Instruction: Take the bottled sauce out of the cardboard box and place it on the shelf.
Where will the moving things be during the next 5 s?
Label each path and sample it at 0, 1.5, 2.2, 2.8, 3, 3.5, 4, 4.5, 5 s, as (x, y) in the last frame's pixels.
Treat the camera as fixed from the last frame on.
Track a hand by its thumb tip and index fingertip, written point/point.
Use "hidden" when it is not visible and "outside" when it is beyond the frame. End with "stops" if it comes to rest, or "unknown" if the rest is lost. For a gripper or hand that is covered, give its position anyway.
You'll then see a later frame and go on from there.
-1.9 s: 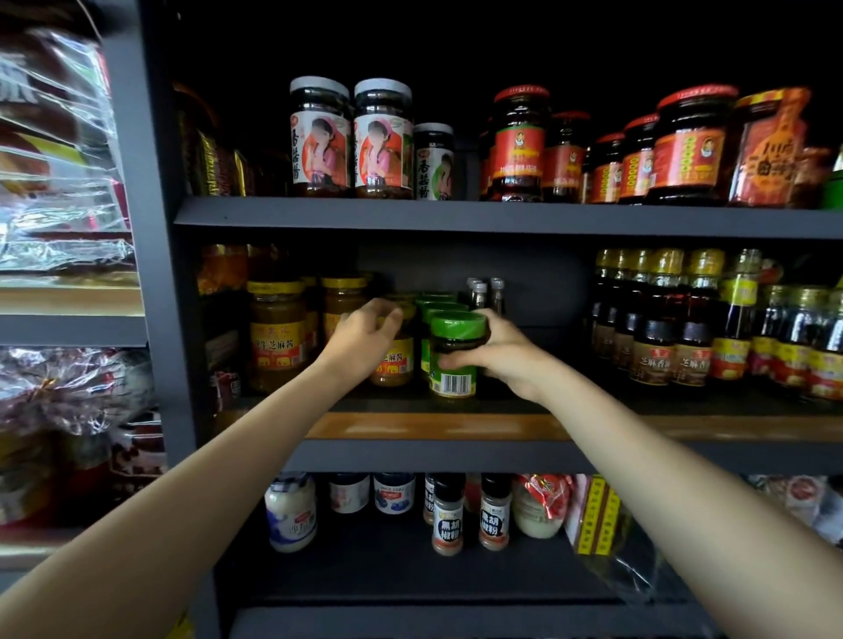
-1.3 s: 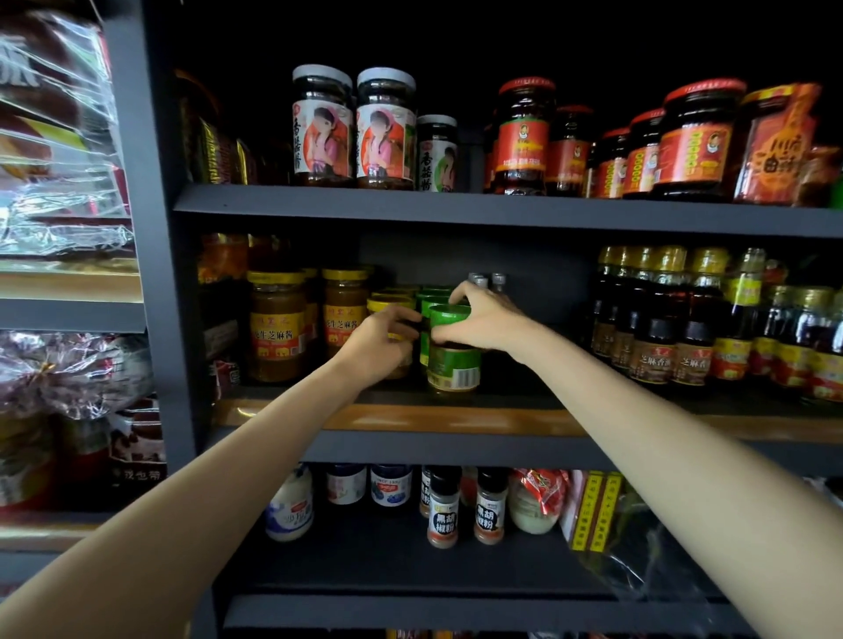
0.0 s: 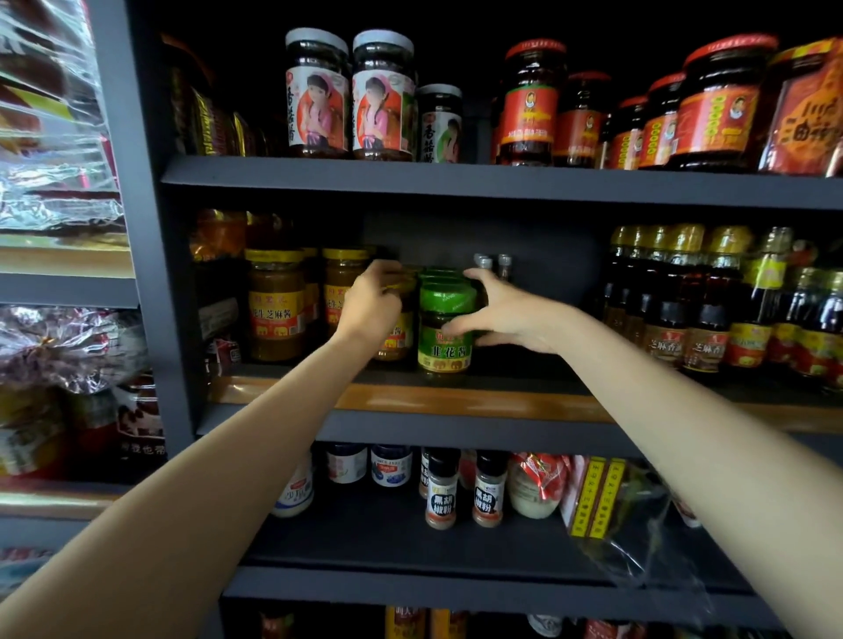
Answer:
left hand: (385, 296)/(400, 263) (418, 270)/(435, 269) outside unknown
right hand: (443, 333)/(449, 278) (452, 280)/(442, 288) outside unknown

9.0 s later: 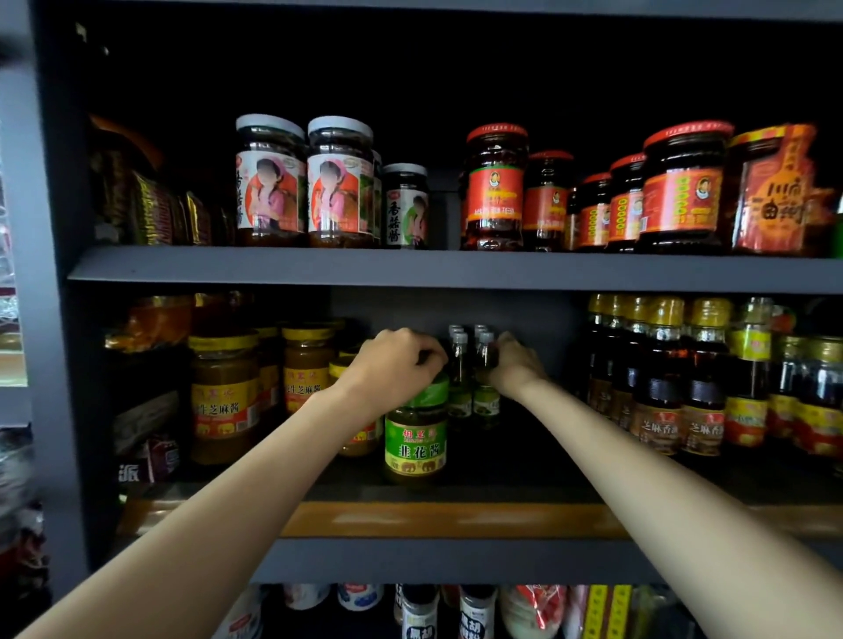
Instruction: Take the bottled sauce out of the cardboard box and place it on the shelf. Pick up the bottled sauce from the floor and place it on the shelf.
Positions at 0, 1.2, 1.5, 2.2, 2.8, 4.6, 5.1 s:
left hand: (437, 353)/(448, 357) (435, 345)/(443, 355) (449, 334)/(463, 335) outside outside outside outside
right hand: (479, 372)/(497, 346) (466, 349)/(472, 346) (485, 355)/(477, 350) outside outside outside outside

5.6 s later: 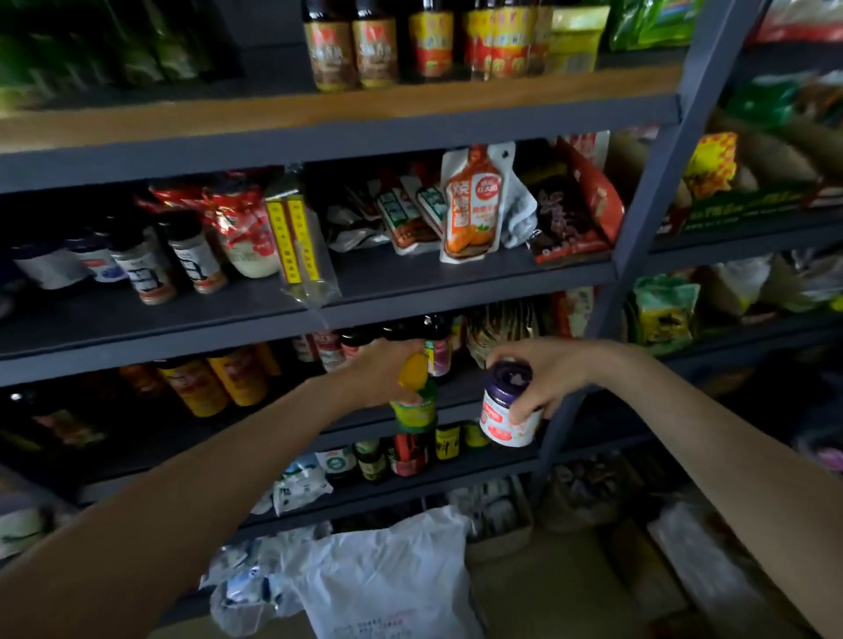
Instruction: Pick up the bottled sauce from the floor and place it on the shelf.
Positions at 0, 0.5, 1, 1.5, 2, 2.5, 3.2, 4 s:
green squeeze bottle with yellow cap: (414, 394) (474, 363) (462, 392) (398, 379) (307, 398) (330, 378) (264, 382) (120, 392)
purple-lidded jam jar with white label: (510, 404) (538, 396) (513, 368) (456, 350) (375, 414) (355, 406) (222, 425) outside
left hand: (423, 405)/(421, 363) (474, 359)/(478, 325) (474, 387)/(473, 352) (405, 371)/(395, 331) (309, 395)/(299, 355) (328, 366)/(314, 350) (177, 417)/(220, 390) outside
right hand: (510, 419)/(488, 384) (545, 410)/(522, 375) (524, 380)/(493, 346) (464, 364)/(427, 328) (372, 429)/(350, 393) (347, 422)/(337, 386) (220, 433)/(180, 405) outside

